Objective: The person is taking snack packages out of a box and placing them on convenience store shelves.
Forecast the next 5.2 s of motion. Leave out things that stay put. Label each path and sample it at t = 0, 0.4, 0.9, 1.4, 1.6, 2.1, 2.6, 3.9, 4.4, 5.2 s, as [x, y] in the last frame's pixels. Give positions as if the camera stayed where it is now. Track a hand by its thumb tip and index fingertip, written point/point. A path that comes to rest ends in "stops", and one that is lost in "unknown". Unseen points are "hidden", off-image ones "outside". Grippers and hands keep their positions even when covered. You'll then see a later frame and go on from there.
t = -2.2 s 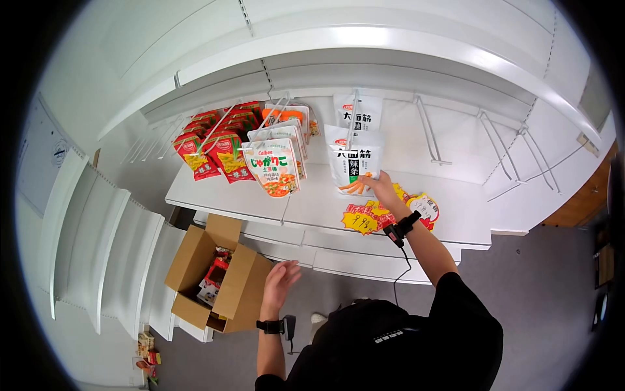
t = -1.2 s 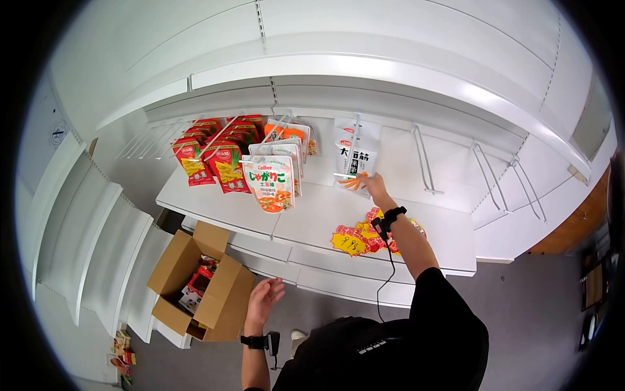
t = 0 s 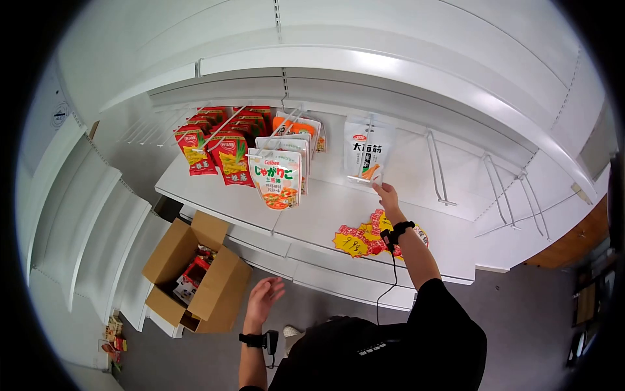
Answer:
left hand: [266, 285]/[274, 279] [260, 290]/[268, 285] [219, 305]/[226, 300] [188, 318]/[195, 314] [182, 324]/[188, 318] [165, 311]/[171, 307] [166, 291]/[173, 290] [185, 281]/[188, 283] [193, 281]/[193, 283] [177, 278]/[179, 282]
right hand: [373, 184]/[379, 184] [376, 206]/[375, 207] [349, 226]/[343, 228] [289, 241]/[286, 244] [264, 244]/[264, 248] [220, 242]/[221, 246] [208, 240]/[209, 245] [212, 254]/[212, 258] [214, 253]/[214, 258] [207, 247]/[207, 251]

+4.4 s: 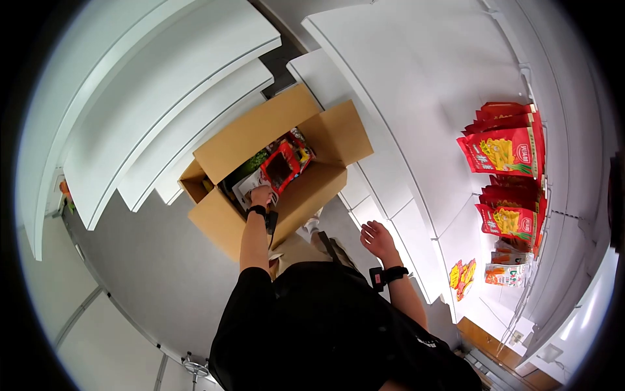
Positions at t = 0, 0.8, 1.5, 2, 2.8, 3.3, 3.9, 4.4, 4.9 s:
red and white pack of brown spicy strips: [274, 171] [269, 191] [321, 228] [346, 281] [355, 297] [370, 323] [371, 331] [425, 327] [451, 320]
left hand: [269, 186]/[268, 189] [266, 193]/[263, 196] [319, 235]/[318, 231] [353, 288]/[354, 286] [363, 326]/[369, 323] [370, 348]/[375, 347] [372, 368]/[372, 370] [410, 346]/[410, 336] [442, 332]/[445, 328]
right hand: [374, 222]/[368, 223] [375, 212]/[367, 213] [389, 224]/[384, 224] [382, 245]/[378, 241] [357, 285]/[351, 276] [376, 317]/[375, 308] [391, 334]/[389, 328] [441, 335]/[438, 332] [458, 332]/[457, 327]

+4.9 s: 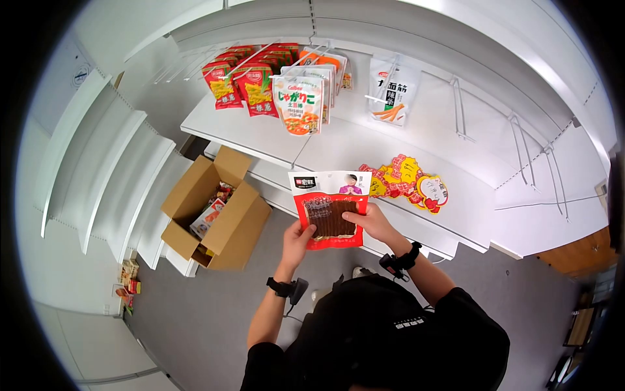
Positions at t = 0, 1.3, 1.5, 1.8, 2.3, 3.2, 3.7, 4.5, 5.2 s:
red and white pack of brown spicy strips: [331, 210] [376, 151] [381, 149] [383, 143] [384, 135] [389, 112] [393, 99] [391, 100] [384, 102]
left hand: [313, 226]/[317, 220] [340, 199]/[337, 189] [337, 202]/[333, 191] [334, 207]/[331, 196] [335, 210]/[331, 200] [332, 211]/[328, 202] [330, 212]/[327, 203] [318, 220]/[315, 211] [268, 245]/[268, 240]
right hand: [346, 214]/[343, 210] [388, 155]/[384, 151] [389, 152]/[385, 149] [391, 147]/[386, 144] [391, 138]/[387, 134] [396, 114]/[395, 112] [400, 103]/[401, 103] [405, 122]/[405, 124] [406, 176]/[404, 175]

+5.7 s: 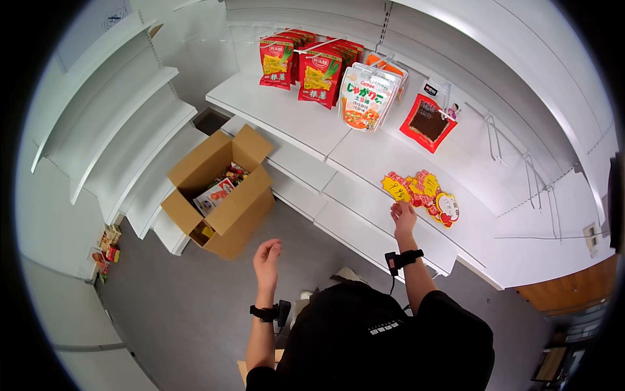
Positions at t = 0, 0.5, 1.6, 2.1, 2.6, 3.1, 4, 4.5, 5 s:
white snack pack with blue logo and orange slices: [215, 196] [215, 196] [215, 196] [215, 196] [215, 196] [212, 193] [210, 190] [209, 172] [216, 168]
left hand: [277, 245]/[279, 241] [251, 248]/[253, 245] [204, 208]/[207, 209] [200, 198]/[204, 199] [206, 197]/[206, 206] [205, 196]/[207, 201] [207, 192]/[208, 195] [209, 170]/[209, 174] [213, 161]/[216, 164]
right hand: [401, 201]/[400, 202] [342, 194]/[342, 195] [273, 172]/[272, 174] [263, 163]/[262, 165] [254, 165]/[254, 169] [260, 169]/[261, 173] [267, 166]/[267, 169] [288, 168]/[286, 172] [295, 164]/[292, 167]

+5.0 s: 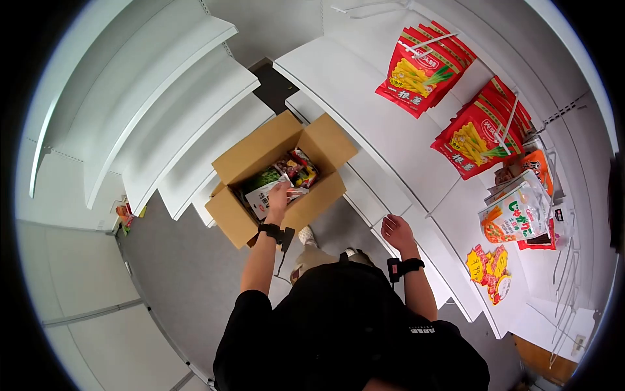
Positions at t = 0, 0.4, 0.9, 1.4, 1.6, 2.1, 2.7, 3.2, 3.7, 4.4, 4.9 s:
white snack pack with blue logo and orange slices: [289, 188] [311, 197] [349, 245] [327, 261] [322, 268] [326, 290] [322, 351] [385, 351] [452, 328] [521, 286] [522, 278]
left hand: [288, 181]/[291, 183] [303, 190]/[309, 190] [339, 236]/[348, 232] [310, 259]/[327, 255] [293, 274]/[308, 254] [309, 323]/[312, 302] [321, 369]/[324, 360] [369, 369]/[371, 361] [426, 348]/[428, 341] [459, 332]/[459, 320] [461, 327]/[461, 315]
right hand: [394, 216]/[389, 216] [400, 217]/[394, 217] [383, 222]/[377, 214] [348, 253]/[345, 251] [344, 260]/[345, 260] [354, 285]/[358, 286] [348, 356]/[344, 352] [394, 367]/[388, 359] [448, 345]/[445, 336] [508, 307]/[507, 300] [511, 298]/[509, 290]

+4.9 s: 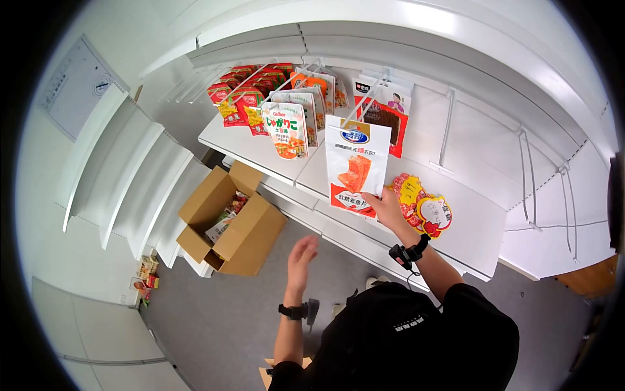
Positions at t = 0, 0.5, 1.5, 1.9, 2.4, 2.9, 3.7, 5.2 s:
white snack pack with blue logo and orange slices: [356, 166] [367, 150] [380, 121] [379, 123] [380, 125] [374, 124] stops
left hand: [311, 247]/[312, 237] [313, 247]/[313, 238] [308, 251]/[309, 243] [309, 254]/[311, 247] [303, 255]/[304, 248] [268, 258]/[272, 252] [220, 276]/[224, 271] [210, 222]/[214, 222]
right hand: [365, 195]/[365, 190] [377, 172]/[379, 168] [387, 141]/[390, 139] [385, 143]/[386, 140] [391, 154]/[394, 152] [373, 189]/[372, 187] [279, 215]/[280, 215] [255, 178]/[255, 180]

